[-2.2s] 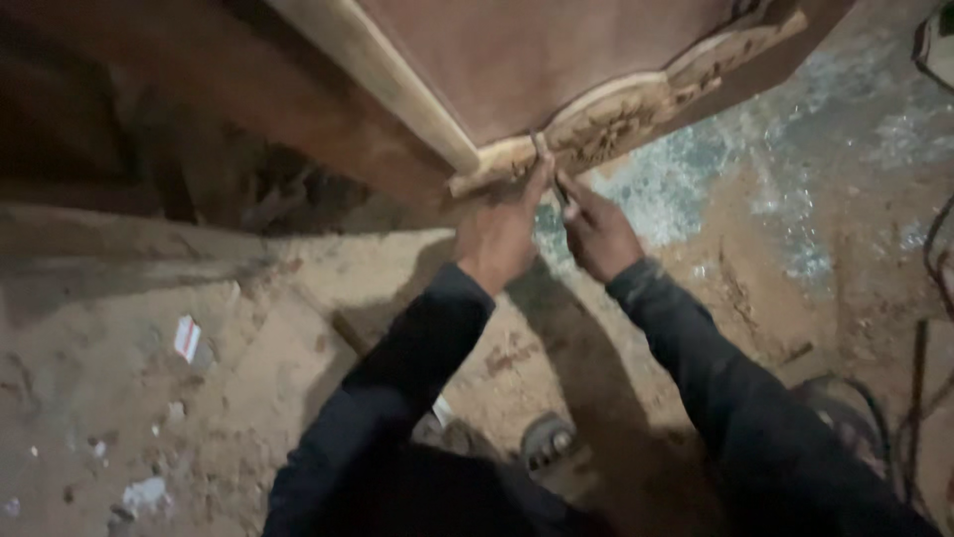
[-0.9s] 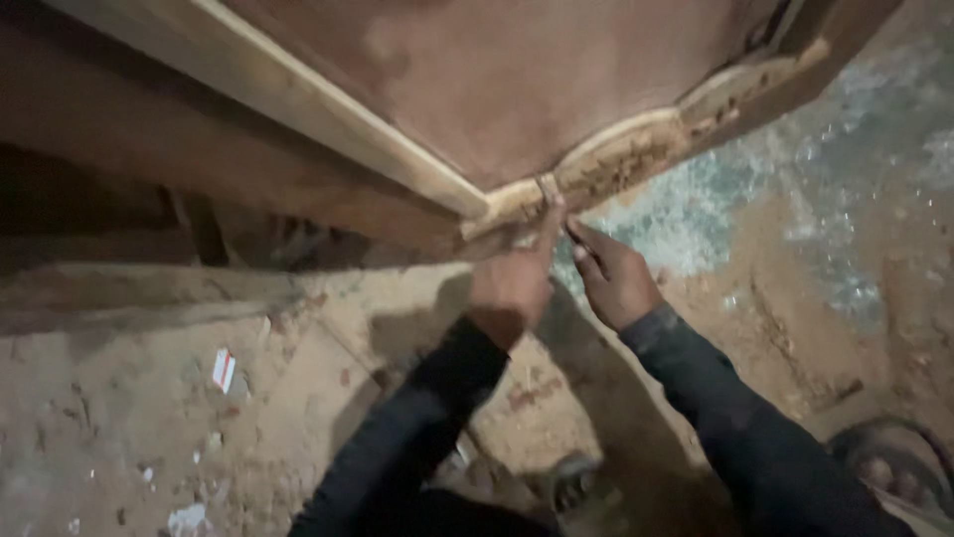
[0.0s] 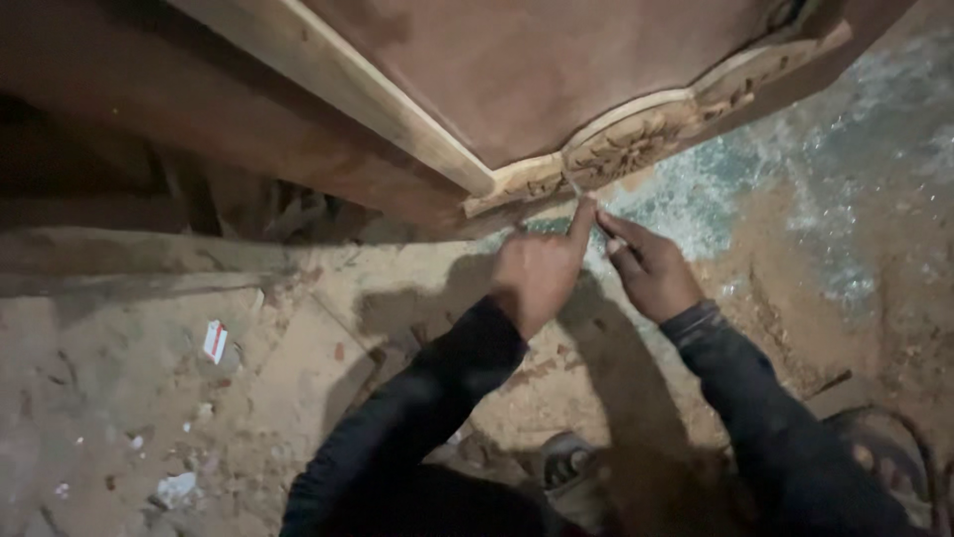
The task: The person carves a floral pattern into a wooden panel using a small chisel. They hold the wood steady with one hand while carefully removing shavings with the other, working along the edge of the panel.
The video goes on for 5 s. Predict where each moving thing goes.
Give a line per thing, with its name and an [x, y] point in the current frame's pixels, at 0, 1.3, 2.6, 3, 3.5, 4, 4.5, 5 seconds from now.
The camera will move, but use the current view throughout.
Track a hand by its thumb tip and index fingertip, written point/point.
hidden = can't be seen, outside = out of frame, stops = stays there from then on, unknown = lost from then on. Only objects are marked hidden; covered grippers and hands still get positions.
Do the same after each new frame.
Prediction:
small metal chisel: [595, 212] [576, 221] [582, 220] [578, 215] [580, 236] [578, 220] [587, 222] [589, 220]
left hand: [551, 255]/[576, 197] [540, 252]/[570, 199] [542, 273]/[574, 203] [538, 263]/[575, 197] [538, 277]/[576, 204] [536, 271]/[573, 201] [545, 269]/[577, 197] [537, 258]/[574, 203]

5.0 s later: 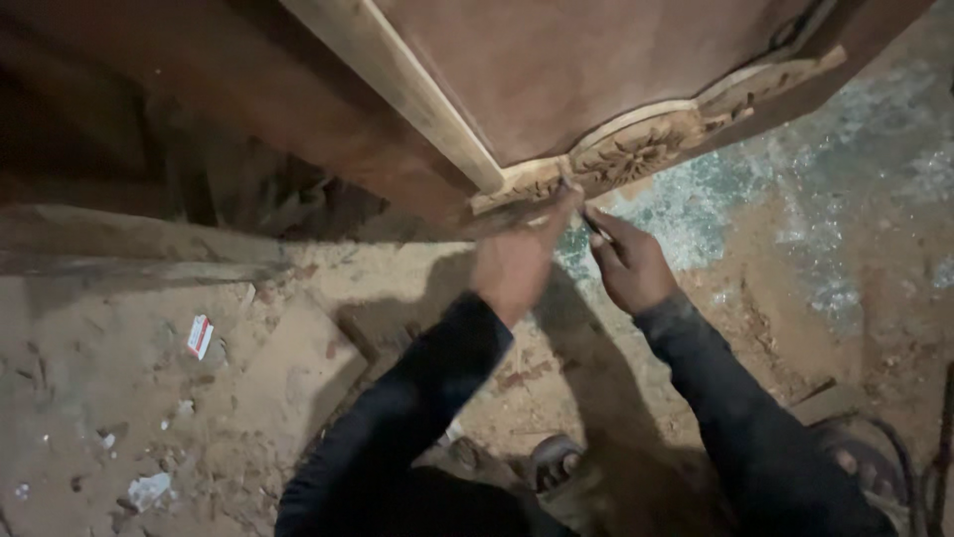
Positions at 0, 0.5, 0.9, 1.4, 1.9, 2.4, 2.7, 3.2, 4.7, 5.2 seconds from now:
small metal chisel: [581, 210] [574, 218] [572, 211] [571, 216] [552, 213] [561, 214] [534, 212] [564, 210] [557, 212] [573, 208]
left hand: [533, 248]/[569, 192] [533, 252]/[564, 199] [522, 246]/[556, 195] [519, 241]/[559, 184] [515, 241]/[543, 195] [503, 250]/[543, 200] [502, 230]/[530, 177] [504, 240]/[543, 195] [512, 244]/[545, 190] [510, 251]/[546, 194]
right hand: [595, 239]/[591, 213] [592, 245]/[590, 218] [590, 238]/[586, 211] [589, 239]/[585, 212] [575, 241]/[566, 211] [571, 238]/[564, 212] [558, 233]/[552, 206] [573, 233]/[567, 206] [576, 237]/[567, 208] [579, 228]/[571, 202]

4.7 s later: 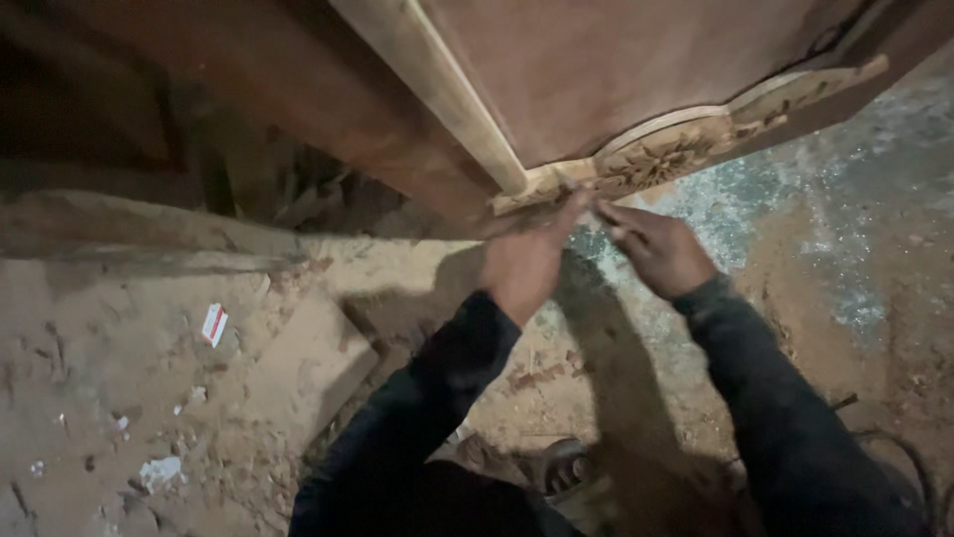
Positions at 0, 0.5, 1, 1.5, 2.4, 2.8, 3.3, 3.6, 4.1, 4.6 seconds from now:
small metal chisel: [592, 207] [608, 204] [591, 193] [600, 204] [599, 207] [594, 210] [594, 202] [605, 207] [587, 209] [569, 211]
left hand: [542, 237]/[583, 184] [538, 244]/[581, 188] [553, 212]/[599, 157] [553, 230]/[592, 173] [534, 246]/[582, 188] [534, 239]/[586, 185] [529, 232]/[569, 189] [530, 245]/[582, 193] [526, 238]/[572, 184] [520, 238]/[563, 183]
right hand: [609, 234]/[602, 204] [614, 225]/[606, 197] [620, 222]/[614, 193] [627, 228]/[619, 198] [610, 228]/[601, 199] [604, 231]/[598, 201] [613, 232]/[602, 196] [610, 231]/[602, 202] [599, 240]/[591, 204] [589, 234]/[586, 203]

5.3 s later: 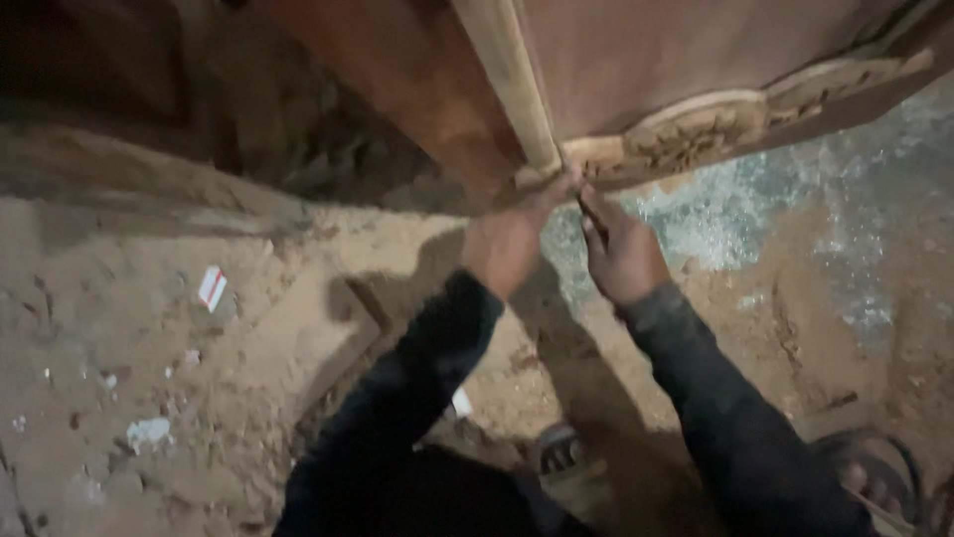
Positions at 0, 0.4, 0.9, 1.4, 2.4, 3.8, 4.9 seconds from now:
small metal chisel: [578, 195] [578, 194] [578, 219] [580, 197] [581, 212] [587, 208] [580, 218]
left hand: [538, 222]/[581, 175] [531, 229]/[573, 176] [539, 249]/[580, 180] [540, 231]/[580, 177] [550, 258]/[574, 181] stops
right hand: [597, 231]/[596, 200] [584, 235]/[585, 206] [582, 238]/[588, 204] [579, 240]/[586, 207] [587, 237]/[592, 199] [599, 233]/[599, 195] [589, 244]/[589, 209]

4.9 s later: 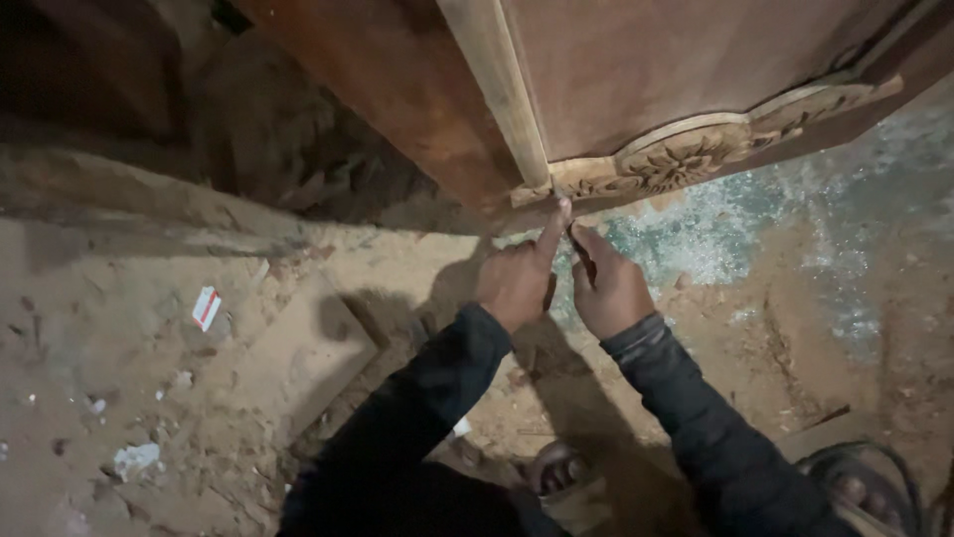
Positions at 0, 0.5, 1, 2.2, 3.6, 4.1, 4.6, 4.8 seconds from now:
small metal chisel: [569, 230] [569, 214] [579, 213] [588, 219] [600, 224] [610, 205] [612, 221] [618, 216]
left hand: [540, 267]/[558, 193] [540, 265]/[564, 198] [550, 260]/[569, 184] [551, 250]/[588, 182] [556, 268]/[590, 192] [563, 262]/[606, 195] [575, 275]/[606, 186] [576, 247]/[620, 173]
right hand: [579, 255]/[577, 221] [579, 256]/[583, 220] [593, 238]/[593, 202] [600, 245]/[600, 217] [612, 241]/[611, 214] [615, 247]/[614, 228] [620, 240]/[625, 206] [619, 241]/[623, 212]

